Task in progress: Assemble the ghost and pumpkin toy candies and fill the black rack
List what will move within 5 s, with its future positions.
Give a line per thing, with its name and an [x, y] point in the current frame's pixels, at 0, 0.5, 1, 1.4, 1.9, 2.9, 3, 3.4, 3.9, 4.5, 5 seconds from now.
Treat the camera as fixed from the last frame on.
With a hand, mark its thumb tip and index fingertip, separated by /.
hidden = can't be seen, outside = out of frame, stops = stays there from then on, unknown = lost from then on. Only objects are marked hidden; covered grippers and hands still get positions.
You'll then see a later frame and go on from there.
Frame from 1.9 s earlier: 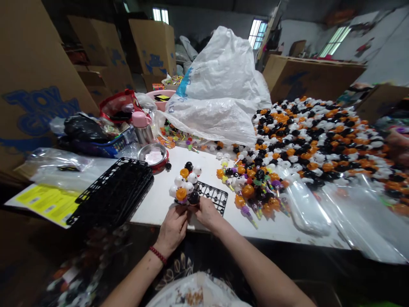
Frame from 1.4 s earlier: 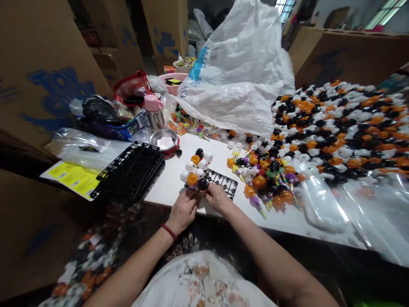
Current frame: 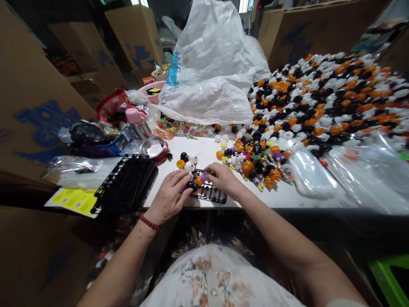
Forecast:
black plastic grid rack: [204, 189] [205, 182] [206, 181] [206, 185] stops
black toy candy with green collar: hidden hidden hidden hidden [258, 161] [199, 176] [198, 175] [198, 175] [197, 175] [197, 177] [200, 171]
left hand: [189, 189]/[196, 175] [193, 190]/[198, 171] [194, 185]/[199, 173] [192, 186]/[198, 174] [191, 186]/[196, 176] [192, 184]/[197, 174] [192, 184]/[196, 174] [191, 184]/[196, 173] [192, 183]/[197, 168] [193, 182]/[200, 169] [190, 179]/[195, 167]
right hand: [206, 176]/[203, 174] [195, 173]/[191, 171] [194, 179]/[190, 168] [193, 179]/[189, 183] [253, 163]/[257, 163] [196, 186]/[196, 182] [197, 185]/[194, 181] [196, 184]/[193, 179] [197, 182]/[192, 179] [195, 184]/[190, 182] [192, 184]/[192, 183]

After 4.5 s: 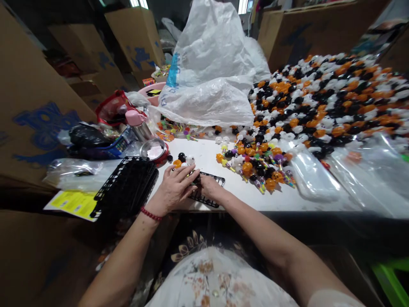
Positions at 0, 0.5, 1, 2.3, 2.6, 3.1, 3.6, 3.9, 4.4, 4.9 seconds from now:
orange pumpkin candy with yellow collar: [219, 158] [219, 158] [219, 158] [219, 158] [219, 158] [209, 160] [204, 167] [215, 166] [207, 167] [204, 164]
left hand: [194, 185]/[201, 172] [190, 182]/[195, 170] [191, 183]/[197, 172] [188, 184]/[196, 178] [194, 186]/[198, 175] [194, 185]/[197, 174] [193, 183]/[198, 174] [191, 182]/[196, 173] [190, 180]/[196, 173] [180, 174]/[186, 165]
right hand: [195, 186]/[190, 185] [193, 186]/[192, 186] [193, 186]/[192, 185] [207, 177]/[203, 172] [236, 171]/[231, 170] [226, 174]/[223, 174] [222, 177]/[218, 177] [209, 182]/[209, 180] [202, 181]/[201, 179] [216, 180]/[213, 179]

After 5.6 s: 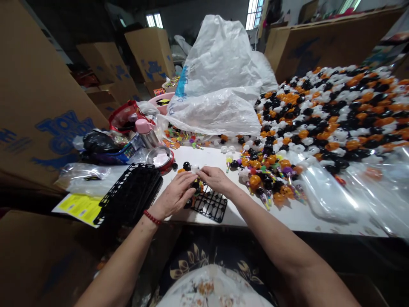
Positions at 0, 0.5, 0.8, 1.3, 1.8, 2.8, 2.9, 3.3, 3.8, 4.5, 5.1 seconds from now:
white ghost candy with yellow collar: [229, 155] [229, 155] [229, 155] [229, 155] [218, 155] [204, 177] [201, 178] [198, 180] hidden hidden hidden
white ghost candy with red collar: [244, 177] [244, 177] [244, 177] [244, 177] [244, 177] [244, 177] [244, 177] [244, 177] [244, 177] [244, 177] [199, 180]
left hand: [193, 190]/[200, 178] [196, 190]/[201, 173] [197, 191]/[202, 171] [197, 188]/[201, 177] [196, 191]/[200, 188] [195, 190]/[200, 175] [195, 190]/[200, 175] [195, 190]/[198, 172] [198, 189]/[206, 175] [200, 188]/[204, 177] [201, 184]/[204, 175]
right hand: [198, 172]/[199, 179] [198, 176]/[194, 180] [198, 178]/[194, 183] [214, 167]/[218, 168] [222, 172]/[220, 172] [200, 189]/[199, 187] [200, 189]/[197, 186] [202, 189]/[197, 187] [209, 185]/[208, 181] [258, 177]/[258, 178] [206, 175]/[205, 174]

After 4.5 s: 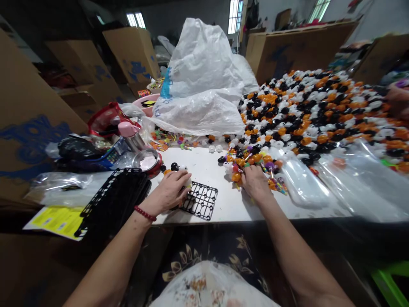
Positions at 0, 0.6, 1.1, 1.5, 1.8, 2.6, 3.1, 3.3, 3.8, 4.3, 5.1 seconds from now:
white ghost candy with red collar: [229, 173] [188, 181] hidden hidden hidden hidden hidden hidden hidden hidden hidden
orange pumpkin candy with green collar: hidden hidden hidden hidden [242, 172] [198, 168] [193, 172] [193, 172] [192, 173] [190, 172] [188, 169]
left hand: [189, 188]/[192, 177] [189, 184]/[193, 175] [190, 185]/[192, 175] [189, 184]/[191, 175] [190, 185]/[191, 176] [186, 181]/[191, 175] [188, 181]/[193, 172] [190, 179]/[194, 168] [193, 177]/[196, 167] [190, 175]/[192, 165] [203, 220]/[206, 205]
right hand: [244, 174]/[244, 175] [195, 175]/[194, 175] [188, 173]/[186, 178] [249, 167]/[250, 168] [247, 168]/[246, 168] [195, 179]/[195, 178] [196, 182]/[193, 179] [196, 181]/[193, 179] [192, 182]/[190, 177] [194, 184]/[191, 179] [231, 161]/[232, 163]

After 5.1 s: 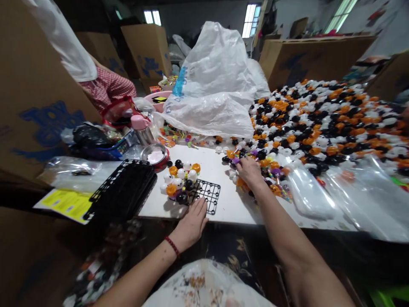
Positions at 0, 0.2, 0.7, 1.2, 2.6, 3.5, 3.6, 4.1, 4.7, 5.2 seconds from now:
orange pumpkin candy with purple collar: [231, 155] [225, 163] [201, 193] [195, 194] [196, 192] hidden hidden hidden hidden hidden
orange pumpkin candy with dark collar: hidden hidden hidden [241, 184] [241, 184] [241, 184] [241, 184] [241, 184] [211, 188] [222, 193]
left hand: [206, 218]/[209, 204] [208, 218]/[210, 203] [195, 218]/[198, 206] [194, 218]/[199, 204] [196, 197]/[202, 181] [199, 196]/[209, 177] [198, 194]/[209, 179] [201, 193]/[200, 193] [199, 192]/[202, 181] [199, 192]/[203, 181]
right hand: [238, 163]/[238, 165] [222, 178]/[222, 179] [199, 202]/[198, 202] [196, 203]/[194, 203] [203, 181]/[200, 177] [200, 190]/[194, 185] [203, 189]/[195, 184] [247, 179]/[245, 176] [226, 188]/[222, 187] [218, 195]/[215, 193]

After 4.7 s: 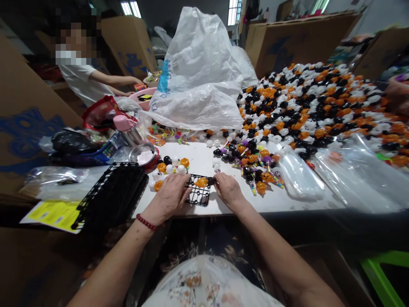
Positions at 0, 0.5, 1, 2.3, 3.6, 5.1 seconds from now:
orange pumpkin candy with dark collar: [201, 182] [212, 187] [196, 177] hidden hidden [187, 180]
white ghost toy candy: [217, 163] [217, 163] [217, 163] [217, 163] [204, 167] [175, 168]
left hand: [189, 188]/[191, 177] [189, 189]/[192, 177] [189, 188]/[192, 176] [192, 191]/[194, 184] [189, 182]/[193, 168] [172, 177]/[178, 165]
right hand: [217, 182]/[214, 181] [210, 190]/[208, 188] [191, 189]/[190, 184] unknown

